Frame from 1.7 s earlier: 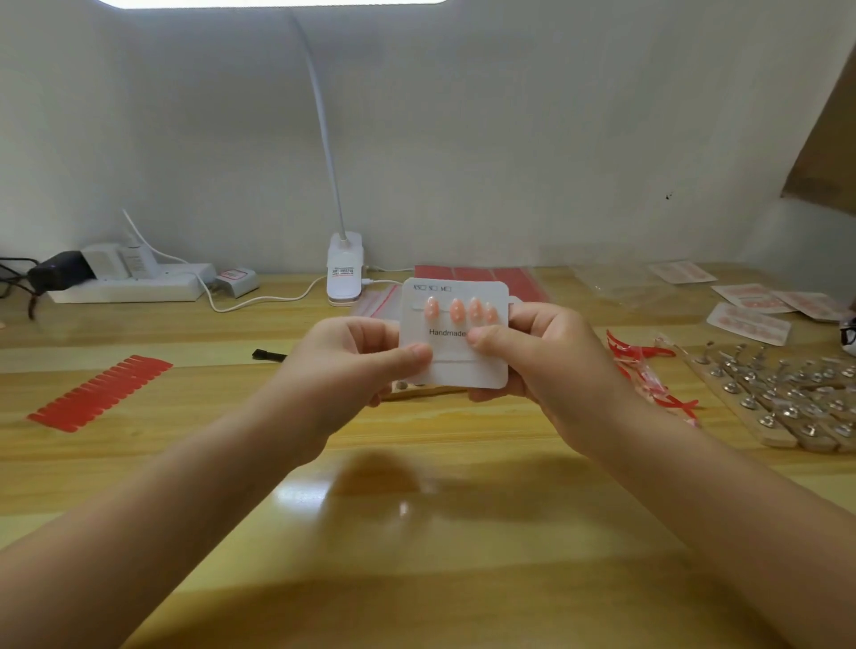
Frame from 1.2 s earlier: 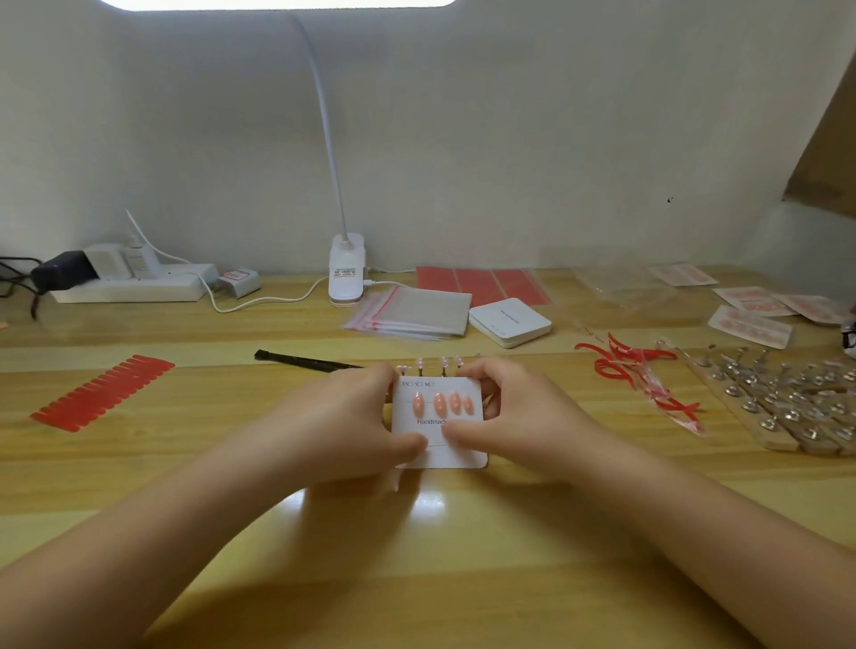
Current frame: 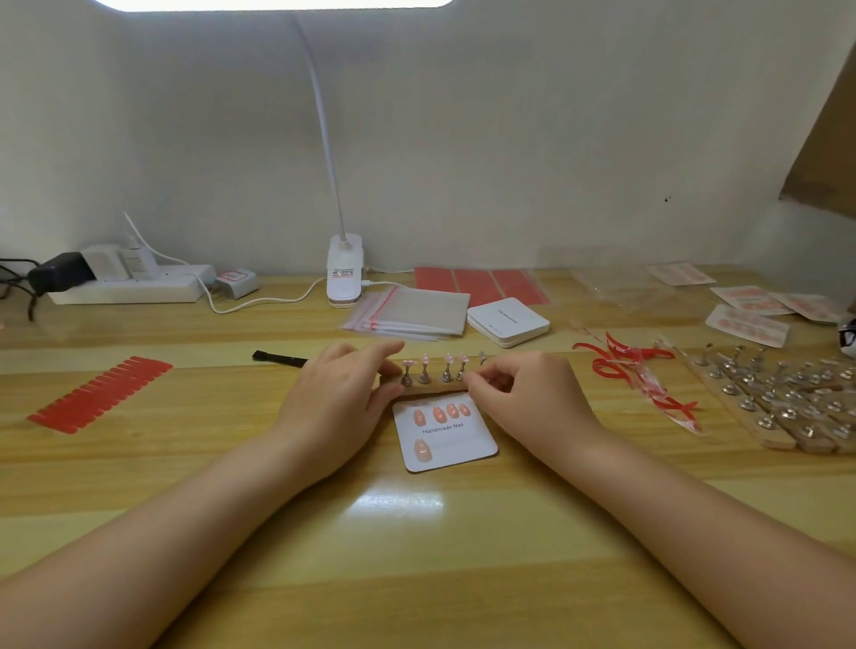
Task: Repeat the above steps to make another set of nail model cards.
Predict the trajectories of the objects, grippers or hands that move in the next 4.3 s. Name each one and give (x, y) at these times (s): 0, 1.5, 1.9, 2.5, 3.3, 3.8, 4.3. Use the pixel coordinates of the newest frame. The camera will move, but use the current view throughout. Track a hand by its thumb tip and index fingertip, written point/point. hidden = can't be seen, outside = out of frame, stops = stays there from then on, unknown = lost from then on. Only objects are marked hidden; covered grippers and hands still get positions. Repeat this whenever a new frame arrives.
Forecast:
metal nail holder peg: (464, 372) (448, 382) (447, 385) (457, 377) (468, 369) stops
pink press-on nail: (465, 359) (436, 378) (432, 382) (435, 385) (424, 362) (432, 386) (442, 383)
left hand: (401, 377)/(403, 330) (438, 383)/(435, 371) (442, 386)/(429, 376) (437, 385)/(433, 378) (422, 372)/(421, 345) (443, 399)/(418, 386) (443, 392)/(437, 358)
right hand: (468, 372)/(472, 390) (448, 391)/(438, 393) (442, 394)/(435, 393) (440, 398)/(437, 404) (465, 372)/(461, 384) (431, 380)/(441, 418) (443, 373)/(437, 392)

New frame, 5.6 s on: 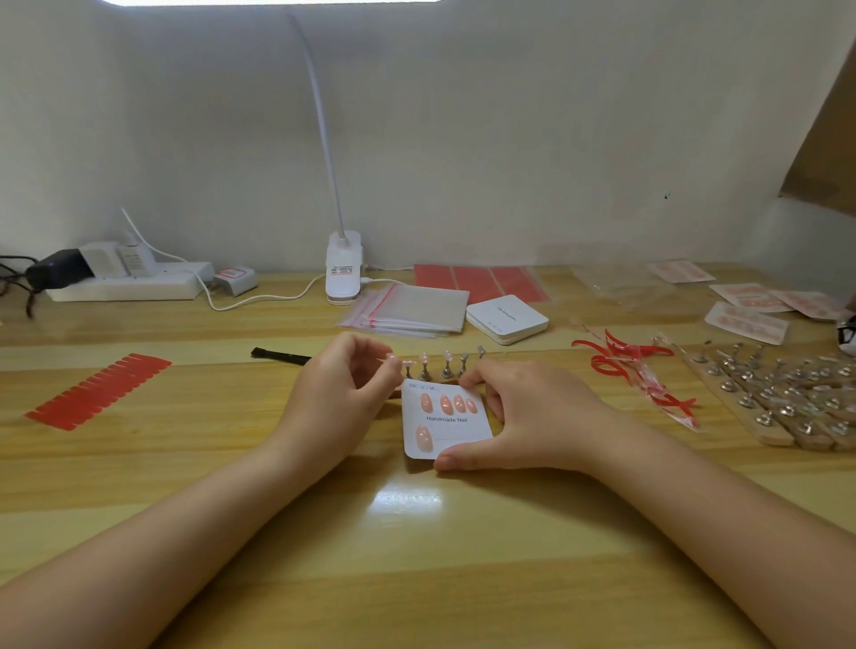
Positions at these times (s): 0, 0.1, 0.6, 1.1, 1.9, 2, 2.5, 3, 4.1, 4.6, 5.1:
white Handmade Nail display card: (447, 420) (447, 421) (445, 382) (447, 346) (465, 330) (465, 333) (459, 338) (450, 339) (457, 313) (456, 316) (453, 328)
pink press-on nail: hidden hidden hidden hidden (405, 344) (418, 358) (429, 366) (433, 359) (394, 325) (420, 330) (438, 350)
left hand: (398, 356)/(391, 355) (399, 353)/(394, 351) (412, 373)/(415, 376) (408, 349)/(414, 340) (412, 352)/(402, 336) (421, 361)/(409, 344) (428, 368)/(421, 349) (425, 364)/(421, 347) (391, 329)/(389, 308) (415, 334)/(404, 317) (436, 351)/(435, 339)
right hand: (434, 462)/(452, 384) (435, 464)/(455, 388) (426, 431)/(471, 350) (464, 340)/(451, 359) (486, 328)/(470, 344) (486, 330)/(471, 347) (478, 331)/(462, 351) (467, 328)/(448, 355) (483, 310)/(455, 328) (480, 312)/(456, 334) (476, 320)/(452, 344)

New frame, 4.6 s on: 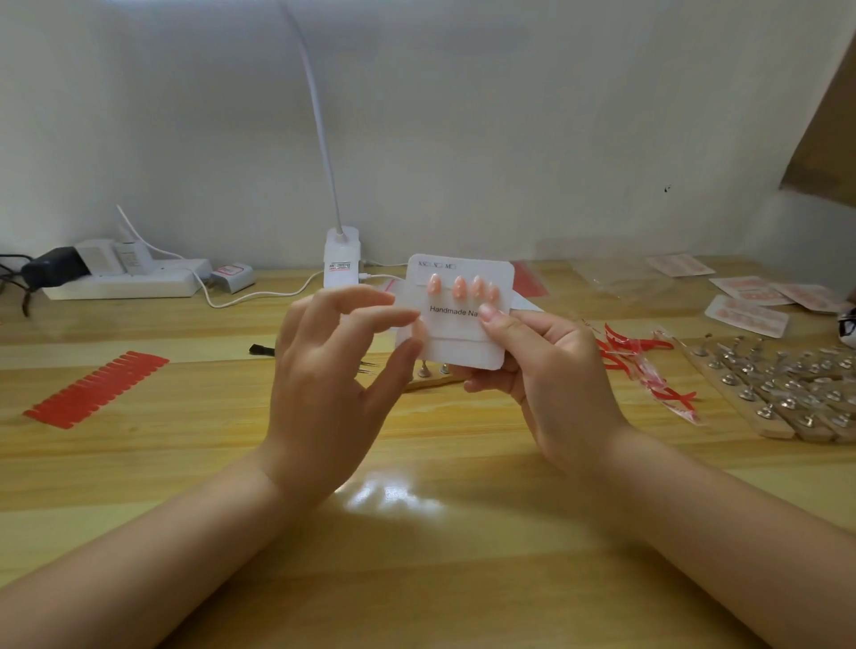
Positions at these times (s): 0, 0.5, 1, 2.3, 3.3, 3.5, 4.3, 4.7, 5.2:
white Handmade Nail display card: (455, 310) (452, 322) (449, 322) (440, 335) (428, 429) (425, 449) stops
wooden nail stand base: (437, 380) (437, 380) (437, 380) (437, 380) (437, 380) (437, 380) (448, 385) (451, 389) (453, 394)
pink press-on nail: (419, 325) (437, 345) (435, 351) (425, 365) (422, 453) (418, 470) stops
left hand: (413, 328)/(402, 311) (435, 345)/(434, 334) (433, 345)/(423, 311) (428, 338)/(442, 351) (417, 354)/(376, 375) (393, 364)/(393, 356) (423, 396)/(410, 345) (426, 403)/(416, 352) (434, 416)/(420, 360)
right hand: (479, 306)/(455, 329) (475, 314)/(451, 339) (472, 317)/(449, 338) (461, 335)/(446, 357) (447, 404)/(483, 439) (446, 432)/(497, 433) (469, 364)/(481, 375) (472, 365)/(476, 374) (460, 371)/(465, 375)

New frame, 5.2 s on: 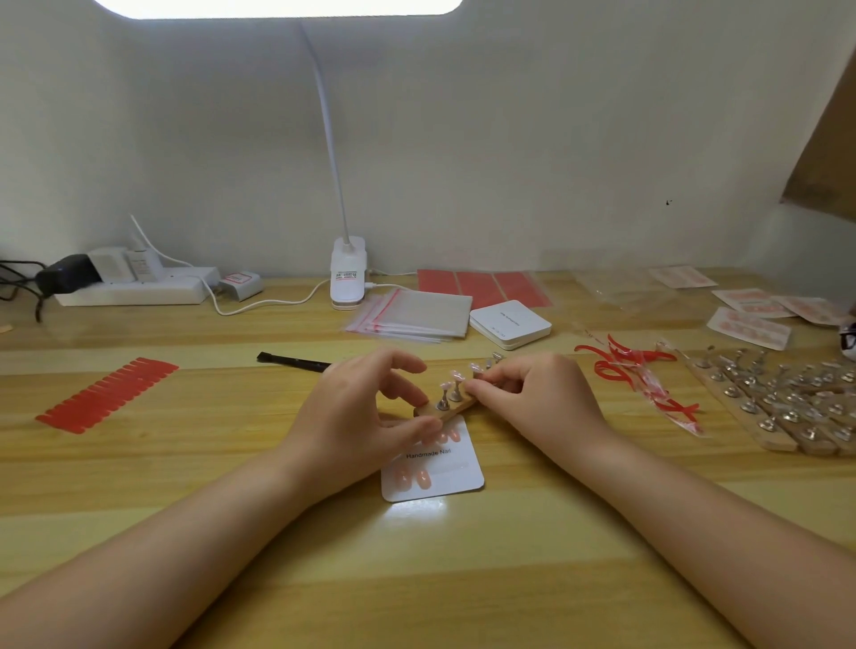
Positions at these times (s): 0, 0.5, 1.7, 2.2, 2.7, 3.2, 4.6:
white Handmade Nail display card: (431, 458) (431, 458) (431, 458) (431, 458) (431, 458) (427, 456) (457, 312)
pink press-on nail: (423, 479) (423, 479) (423, 479) (423, 479) (423, 479) (423, 478) (440, 336)
pink press-on nail: (475, 367) (475, 361) (426, 371) (410, 377) (400, 375) (405, 381) hidden
left hand: (439, 425)/(426, 370) (416, 398)/(409, 365) (433, 381)/(423, 369) (420, 378)/(412, 364) (413, 375)/(401, 368) (417, 384)/(406, 377) (390, 305)/(391, 328)
right hand: (465, 381)/(470, 385) (470, 372)/(473, 379) (454, 380)/(458, 383) (461, 375)/(466, 385) (457, 395)/(477, 410) (444, 491)/(430, 408) (487, 321)/(485, 317)

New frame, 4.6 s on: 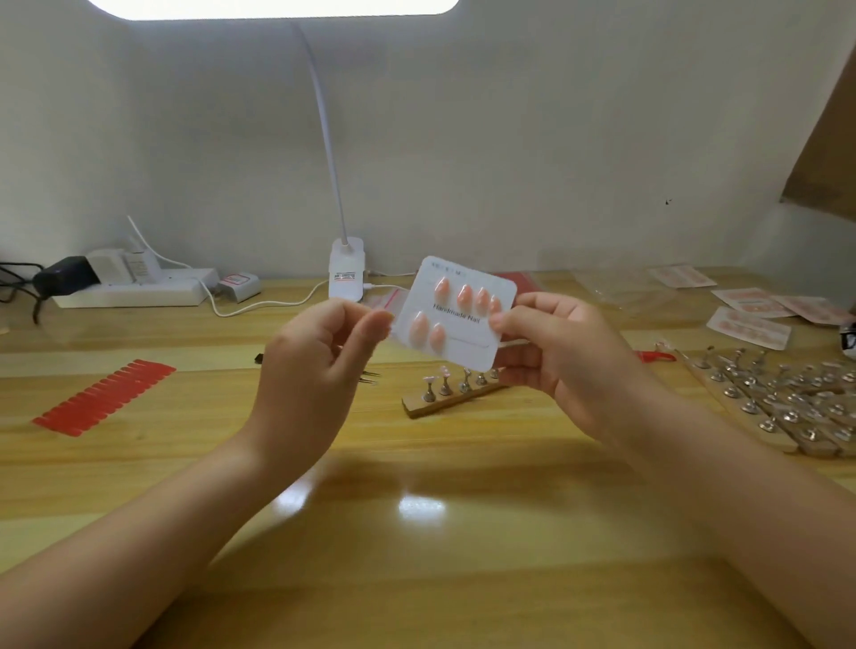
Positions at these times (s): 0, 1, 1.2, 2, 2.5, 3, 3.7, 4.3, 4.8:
white Handmade Nail display card: (455, 313) (467, 290) (465, 292) (438, 315) (437, 310) (447, 301) (449, 309) (451, 317) (450, 323)
pink press-on nail: (437, 337) (446, 314) (443, 315) hidden hidden (427, 328) (437, 341) (441, 346) (439, 352)
pink press-on nail: hidden (406, 315) (407, 313) (425, 315) (432, 331) (444, 331) hidden hidden hidden
left hand: (387, 306)/(388, 330) (415, 327)/(411, 298) (418, 324)/(411, 307) (416, 317)/(414, 306) (422, 326)/(417, 322) (418, 326)/(407, 274) (418, 321)/(424, 327) (423, 328)/(431, 332) (421, 329)/(425, 330)
right hand: (484, 322)/(483, 318) (498, 293)/(488, 288) (495, 298)/(486, 292) (468, 322)/(462, 317) (468, 315)/(461, 310) (481, 306)/(473, 295) (448, 338)/(438, 332) (450, 344)/(438, 345) (458, 330)/(435, 351)

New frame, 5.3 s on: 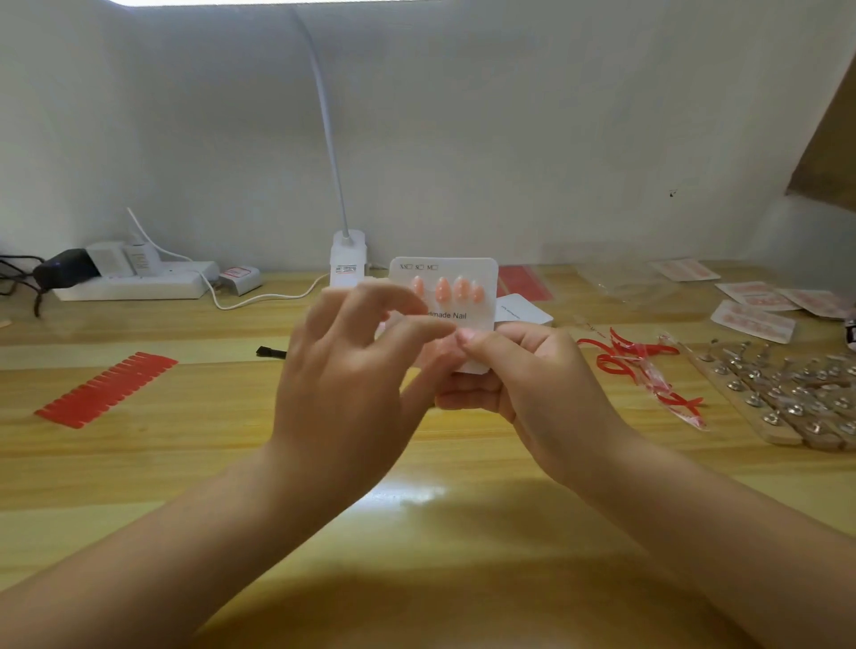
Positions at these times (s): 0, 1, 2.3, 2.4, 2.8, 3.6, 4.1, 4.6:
white Handmade Nail display card: (443, 314) (438, 311) (455, 306) (458, 308) (460, 317) (451, 340) (394, 334) (429, 331)
pink press-on nail: hidden hidden (438, 335) (440, 338) (447, 348) (440, 371) (382, 350) (424, 352)
pink press-on nail: (456, 336) (443, 327) (455, 334) (457, 335) hidden hidden (397, 349) (437, 346)
left hand: (451, 337)/(440, 322) (429, 322)/(425, 319) (417, 310)/(435, 322) (418, 310)/(436, 320) (433, 322)/(448, 332) (420, 344)/(409, 318) (360, 328)/(381, 324) (408, 355)/(417, 332)
right hand: (459, 334)/(433, 355) (453, 333)/(423, 352) (477, 333)/(428, 336) (476, 339)/(429, 335) (463, 334)/(437, 340) (453, 363)/(436, 371) (480, 378)/(485, 395) (469, 379)/(471, 382)

